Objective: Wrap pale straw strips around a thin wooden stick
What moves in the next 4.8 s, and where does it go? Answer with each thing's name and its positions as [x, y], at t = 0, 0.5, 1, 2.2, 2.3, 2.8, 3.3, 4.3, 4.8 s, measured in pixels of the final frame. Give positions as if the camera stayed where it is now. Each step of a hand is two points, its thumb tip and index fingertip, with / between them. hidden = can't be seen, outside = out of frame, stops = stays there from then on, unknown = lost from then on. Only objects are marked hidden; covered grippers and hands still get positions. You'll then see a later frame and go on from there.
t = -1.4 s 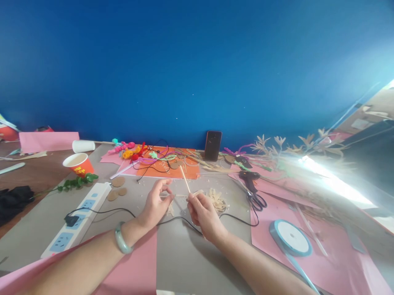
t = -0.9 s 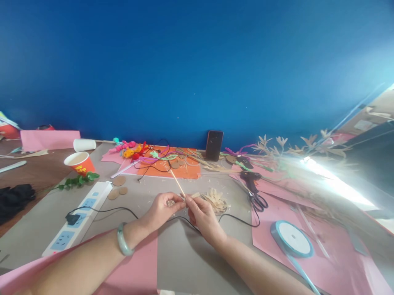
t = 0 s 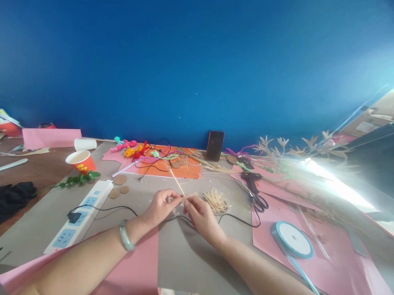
thin wooden stick: [186, 197] [185, 199] [185, 199] [184, 200] [186, 198] [187, 198] [185, 200] [185, 199] [202, 192]
right hand: [185, 200]/[186, 210] [185, 201]/[187, 208] [185, 198]/[190, 207] [186, 198]/[192, 207] [188, 196]/[194, 206] [186, 197]/[191, 204] [186, 197]/[192, 207] [186, 196]/[192, 207] [201, 188]/[204, 197]

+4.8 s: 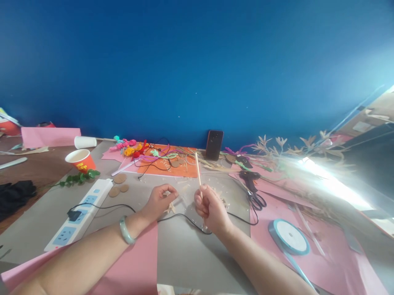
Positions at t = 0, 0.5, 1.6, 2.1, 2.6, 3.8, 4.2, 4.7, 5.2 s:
thin wooden stick: [201, 190] [199, 192] [199, 192] [192, 195] [183, 198] [183, 199] [200, 192] [190, 197] [201, 181]
pale straw strip: [183, 189] [182, 189] [182, 189] [183, 188] [188, 197] [186, 197] [185, 191] [185, 196] [200, 193]
left hand: [179, 193]/[175, 196] [178, 192]/[175, 195] [177, 191]/[174, 195] [178, 192]/[176, 196] [183, 200]/[182, 204] [182, 199]/[181, 204] [181, 194]/[177, 198] stops
right hand: [200, 186]/[203, 195] [199, 192]/[201, 195] [199, 193]/[201, 196] [192, 194]/[194, 199] [183, 196]/[186, 208] [183, 195]/[188, 207] [198, 186]/[199, 197] [191, 191]/[194, 203] [196, 187]/[202, 196]

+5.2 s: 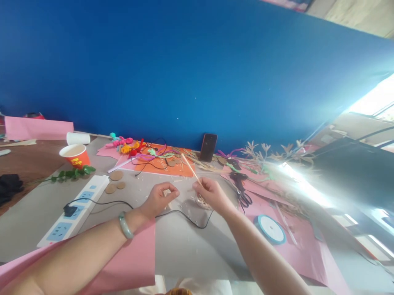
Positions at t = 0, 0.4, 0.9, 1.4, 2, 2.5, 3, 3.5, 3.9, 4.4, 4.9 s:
thin wooden stick: [198, 179] [209, 184] [184, 179] [184, 180] [192, 187] [195, 188] [194, 188] [188, 191] [181, 193] [182, 194] [188, 193]
pale straw strip: hidden hidden hidden [179, 185] [183, 192] stops
left hand: [180, 192]/[177, 196] [176, 189]/[174, 192] [173, 185]/[172, 188] [173, 185]/[173, 183] [180, 191]/[176, 194] [182, 194]/[178, 198] stops
right hand: [194, 185]/[199, 193] [212, 193]/[214, 192] [186, 183]/[184, 182] [186, 186]/[184, 189] [188, 191]/[190, 198] [185, 190]/[187, 194] [187, 189]/[188, 195] [186, 189]/[187, 194] [180, 192]/[183, 201] [181, 190]/[185, 200] [187, 188]/[190, 195]

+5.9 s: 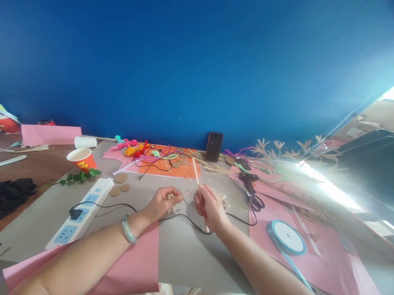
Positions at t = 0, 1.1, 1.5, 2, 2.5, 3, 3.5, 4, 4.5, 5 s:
thin wooden stick: [200, 193] [187, 199] [186, 200] [196, 194] [193, 196] [199, 193] stops
pale straw strip: [188, 193] [188, 191] [187, 194] [186, 192] [185, 196] [182, 186] stops
right hand: [197, 186]/[199, 196] [184, 198]/[189, 203] [184, 194]/[188, 207] [191, 189]/[196, 198] [190, 190]/[193, 204] [196, 185]/[197, 197] [197, 192]/[197, 195] stops

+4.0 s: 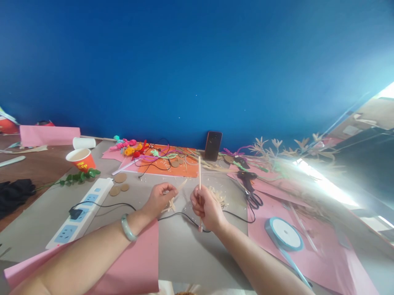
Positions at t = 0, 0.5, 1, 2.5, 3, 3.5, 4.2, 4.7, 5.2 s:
thin wooden stick: [200, 193] [200, 193] [200, 193] [198, 194] [187, 201] [205, 188] [184, 196] [187, 199] [190, 196]
pale straw strip: [182, 185] [181, 185] [181, 185] [186, 189] stops
left hand: [179, 191]/[176, 194] [179, 191]/[176, 194] [179, 190]/[176, 194] [182, 194]/[179, 197] [184, 197]/[181, 201] [182, 194]/[178, 197] stops
right hand: [196, 193]/[197, 194] [196, 192]/[197, 194] [196, 192]/[198, 193] [194, 186]/[196, 199] [182, 195]/[189, 214] [200, 180]/[203, 197] [183, 196]/[185, 207] [184, 192]/[189, 208] [185, 193]/[191, 204]

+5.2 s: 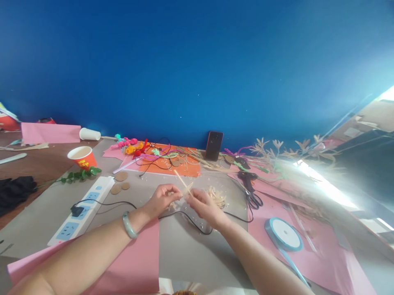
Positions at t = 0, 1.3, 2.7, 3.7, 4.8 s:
thin wooden stick: [191, 195] [214, 175] [194, 188] [197, 188] [198, 188]
left hand: [183, 194]/[180, 198] [166, 187]/[171, 184] [179, 190]/[179, 194] [182, 190]/[181, 198] [181, 190]/[179, 194]
right hand: [186, 192]/[192, 203] [215, 188]/[213, 190] [187, 187]/[187, 193] [184, 186]/[186, 193] [187, 190]/[189, 195]

